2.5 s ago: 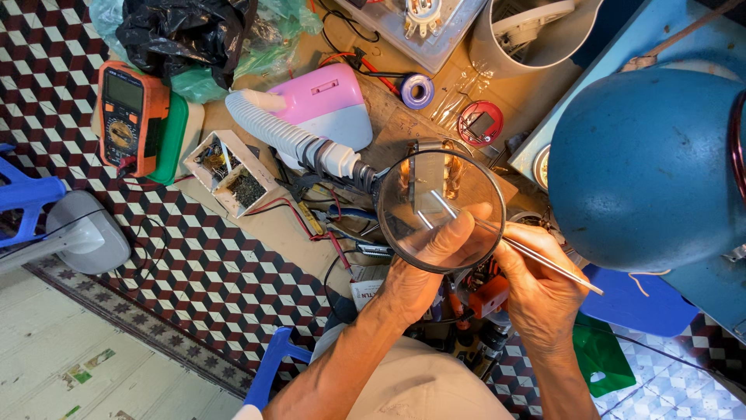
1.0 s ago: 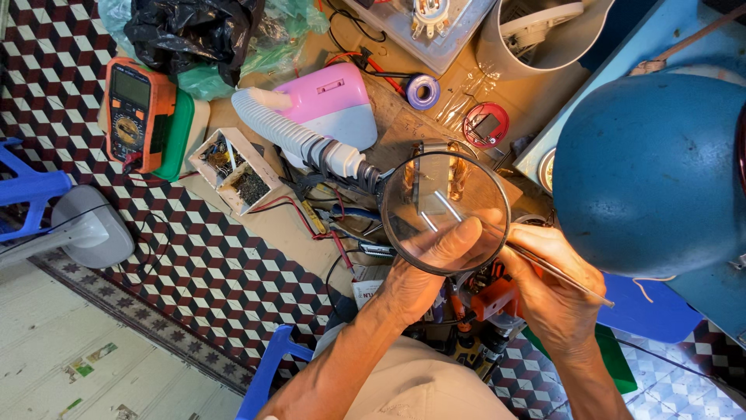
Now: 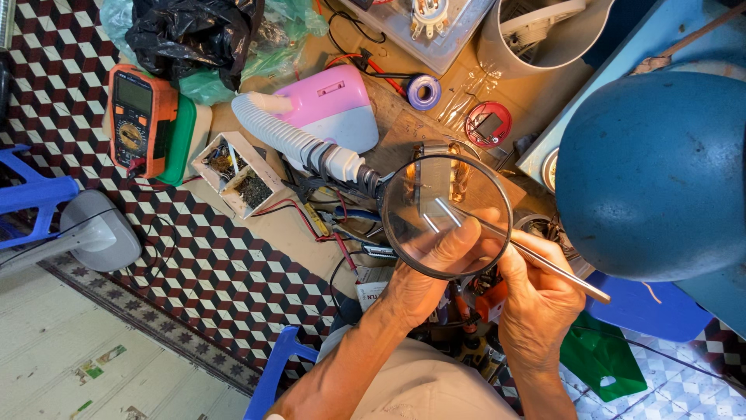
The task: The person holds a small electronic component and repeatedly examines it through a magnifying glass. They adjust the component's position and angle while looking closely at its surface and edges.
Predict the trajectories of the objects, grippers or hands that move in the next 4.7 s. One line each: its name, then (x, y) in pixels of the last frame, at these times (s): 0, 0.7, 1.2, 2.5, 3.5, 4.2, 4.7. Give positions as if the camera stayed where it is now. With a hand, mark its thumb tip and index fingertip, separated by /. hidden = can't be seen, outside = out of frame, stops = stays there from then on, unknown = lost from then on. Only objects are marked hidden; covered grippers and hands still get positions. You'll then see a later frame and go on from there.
metal tweezers: (539, 259) (541, 258) (544, 262) (543, 277) stops
right hand: (503, 248)/(510, 232) (505, 246)/(511, 233) (505, 251)/(507, 232) (496, 260)/(494, 238) stops

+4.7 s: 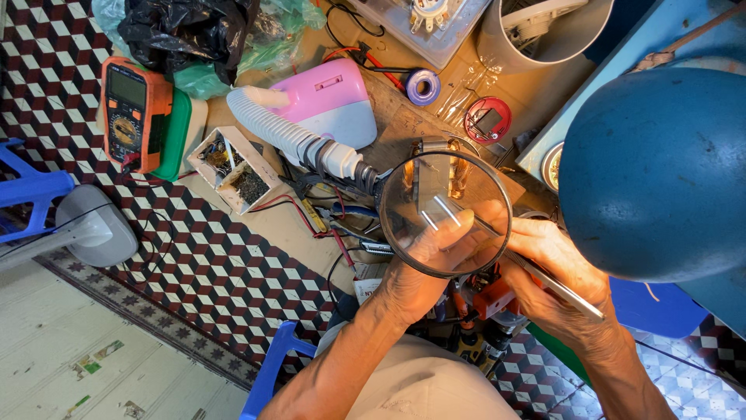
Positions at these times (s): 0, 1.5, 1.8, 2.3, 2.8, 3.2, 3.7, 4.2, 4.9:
metal tweezers: (541, 274) (476, 334) (438, 328) (410, 313) (463, 280) (591, 284) (522, 273) (458, 261) (463, 273)
small transformer with copper windings: (434, 175) (434, 175) (434, 175) (434, 175) (434, 175) (458, 222) (447, 213) (436, 196) (466, 224)
left hand: (459, 219)/(484, 206) (415, 283)/(431, 284) (415, 292)/(427, 300) (409, 306)/(413, 303) (423, 252)/(408, 159) (452, 247)/(460, 158) (454, 230)/(442, 154) (437, 211)/(428, 150) (472, 245)/(475, 187)
right hand: (499, 258)/(497, 238) (457, 339)/(457, 307) (437, 391)/(450, 311) (397, 322)/(397, 300) (450, 289)/(455, 267) (585, 275)/(611, 263) (515, 278)/(528, 266) (439, 276)/(444, 261) (457, 279)/(450, 268)

